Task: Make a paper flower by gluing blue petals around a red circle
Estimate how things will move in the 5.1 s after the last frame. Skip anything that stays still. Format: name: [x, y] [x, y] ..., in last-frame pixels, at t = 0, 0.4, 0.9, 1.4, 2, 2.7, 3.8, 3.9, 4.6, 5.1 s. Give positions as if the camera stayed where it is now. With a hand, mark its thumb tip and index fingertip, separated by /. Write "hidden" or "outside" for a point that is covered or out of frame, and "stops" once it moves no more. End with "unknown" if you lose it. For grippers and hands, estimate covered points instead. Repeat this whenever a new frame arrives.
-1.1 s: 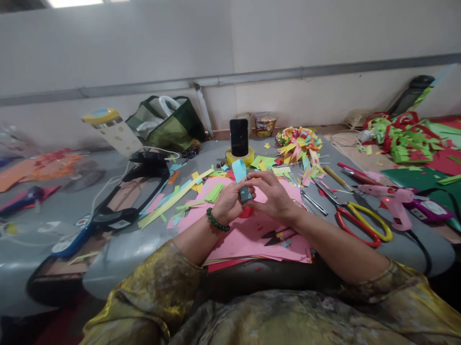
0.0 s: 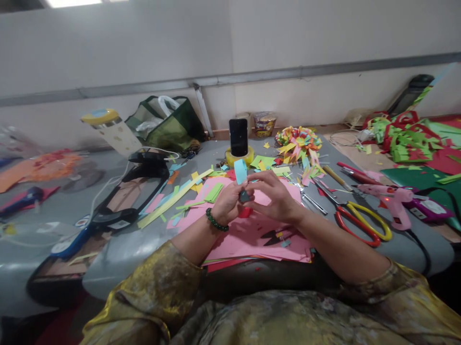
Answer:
long light blue paper strip: [241, 178] [253, 182] [260, 198] [261, 193] [263, 190] [277, 187] [254, 235] [255, 235] [258, 200] [245, 188]
left hand: [254, 181]/[250, 184] [264, 193]/[263, 191] [274, 198]/[268, 207] [270, 198]/[267, 202] [270, 198]/[268, 203] [261, 190]/[257, 172] [279, 199]/[272, 209] [279, 199]/[272, 208] [275, 191]/[272, 203] [242, 163]/[250, 187]
right hand: [247, 198]/[248, 192] [259, 169]/[259, 165] [257, 178]/[260, 173] [264, 169]/[261, 170] [264, 168]/[266, 167] [260, 188]/[262, 190] [256, 186]/[255, 180] [257, 186]/[256, 180] [286, 151]/[289, 151] [264, 181]/[260, 180]

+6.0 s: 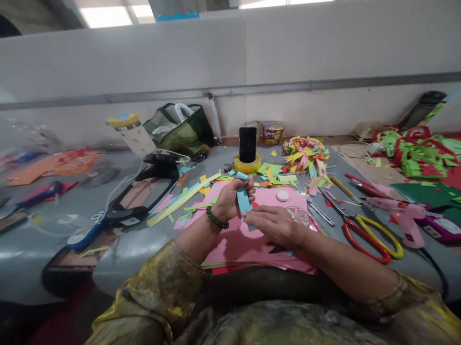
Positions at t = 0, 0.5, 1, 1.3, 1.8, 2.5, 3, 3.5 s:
long light blue paper strip: [243, 199] [239, 203] [238, 202] [238, 202] [238, 202] [237, 201] [238, 201] [247, 188]
left hand: [250, 182]/[247, 183] [247, 173]/[248, 175] [246, 165]/[248, 172] [245, 165]/[248, 172] [246, 167]/[247, 172] [242, 168]/[245, 170] [248, 168]/[246, 170] [257, 172]/[257, 175]
right hand: [255, 225]/[239, 224] [249, 222]/[246, 227] [246, 210]/[256, 209] [249, 216]/[249, 220] [248, 218]/[253, 226] [248, 221]/[254, 228] [244, 206]/[256, 208] [247, 204]/[265, 204]

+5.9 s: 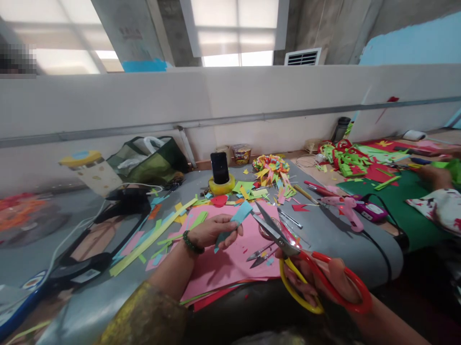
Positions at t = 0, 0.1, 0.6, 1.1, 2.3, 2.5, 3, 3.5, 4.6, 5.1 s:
long light blue paper strip: [236, 222] [237, 225] [241, 227] [229, 212] [229, 207] [250, 196] [240, 209] [248, 201] [240, 214] [239, 214]
large red and yellow scissors: [301, 259] [300, 257] [305, 251] [310, 227] [314, 225] stops
left hand: [240, 225]/[240, 236] [243, 227]/[243, 239] [247, 230]/[245, 243] [236, 203]/[236, 208] [232, 202]/[238, 204] [232, 206]/[241, 206] [237, 207]/[243, 208] [229, 209]/[224, 214] [242, 213]/[242, 222] [245, 209]/[239, 225]
right hand: [333, 256]/[283, 271] [337, 258]/[286, 278] [324, 232]/[291, 251] [311, 224]/[305, 217] [239, 216]/[240, 214] [261, 193]/[259, 193] [248, 222]/[238, 223] [251, 196]/[254, 195] [240, 219]/[241, 198] [239, 218]/[240, 198]

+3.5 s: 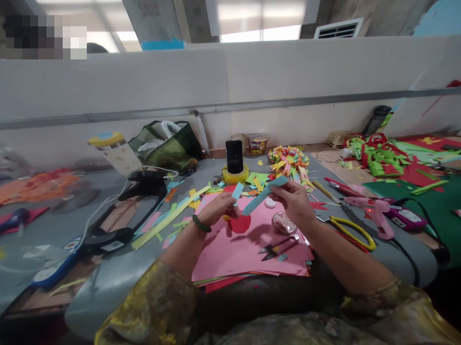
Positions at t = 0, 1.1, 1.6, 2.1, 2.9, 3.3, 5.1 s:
long light blue paper strip: [264, 194] [254, 206] [253, 206] [235, 188] [262, 216] [252, 204] [258, 217]
short light blue paper strip: [237, 193] [238, 204] stops
left hand: [243, 199]/[237, 205] [256, 206]/[255, 214] [260, 202]/[252, 217] [241, 187]/[247, 191] [260, 220]/[257, 228] [260, 209]/[251, 217] [265, 221]/[260, 230]
right hand: [268, 189]/[270, 188] [254, 211]/[255, 190] [253, 210]/[254, 189] [254, 199]/[255, 191] [260, 222]/[259, 222] [325, 215]/[322, 216] unknown

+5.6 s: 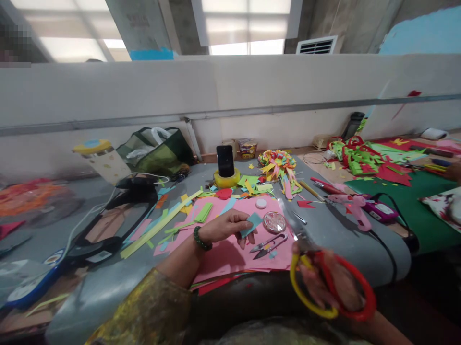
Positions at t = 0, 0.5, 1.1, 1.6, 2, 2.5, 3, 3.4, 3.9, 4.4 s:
long light blue paper strip: [251, 224] [197, 200] [201, 207] [205, 213] stops
large red and yellow scissors: [313, 264] [340, 238] [329, 228] [327, 225] [325, 223] [331, 223] stops
small thread snips: [268, 246] [268, 246] [268, 246] [268, 246] [268, 246] [268, 246] [282, 242] [279, 240] [304, 214] hidden
stack of pink paper sheets: [236, 240] [236, 240] [239, 238] [238, 238] [236, 235] [238, 236] [244, 236] stops
left hand: [260, 224]/[255, 235] [194, 203]/[189, 209] [216, 224]/[213, 214] [229, 255]/[223, 233] [227, 257]/[220, 231] [215, 280]/[209, 239] [217, 278]/[212, 243] [236, 270]/[237, 249] [256, 258]/[250, 251] [257, 238]/[254, 245]
right hand: [335, 247]/[298, 264] [332, 229]/[331, 226] [326, 228]/[322, 222] [325, 223]/[321, 221] [318, 222]/[317, 217] [280, 250]/[276, 221] [287, 240]/[283, 221] [276, 240]/[278, 243] [304, 220]/[303, 224] [279, 224]/[280, 217]

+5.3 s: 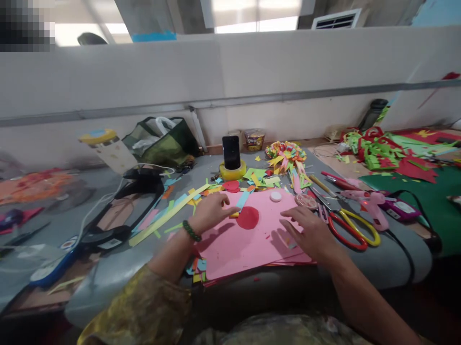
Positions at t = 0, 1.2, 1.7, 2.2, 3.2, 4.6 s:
short light blue paper strip: [242, 201] [216, 195] hidden hidden [223, 209] [223, 209]
small blue paper petal: hidden hidden [216, 199] [222, 194] [269, 223] [269, 228]
pink hot glue gun: [368, 203] [368, 203] [368, 203] [368, 203] [368, 203] [346, 213]
left hand: [237, 205]/[227, 207] [220, 195]/[208, 203] [214, 208]/[210, 204] [221, 201]/[216, 198] [261, 230]/[266, 232] [263, 233]/[266, 234]
right hand: [282, 218]/[278, 218] [279, 226]/[276, 226] [221, 212]/[226, 203] [229, 197]/[233, 196] [271, 219]/[267, 210] [333, 219]/[331, 224]

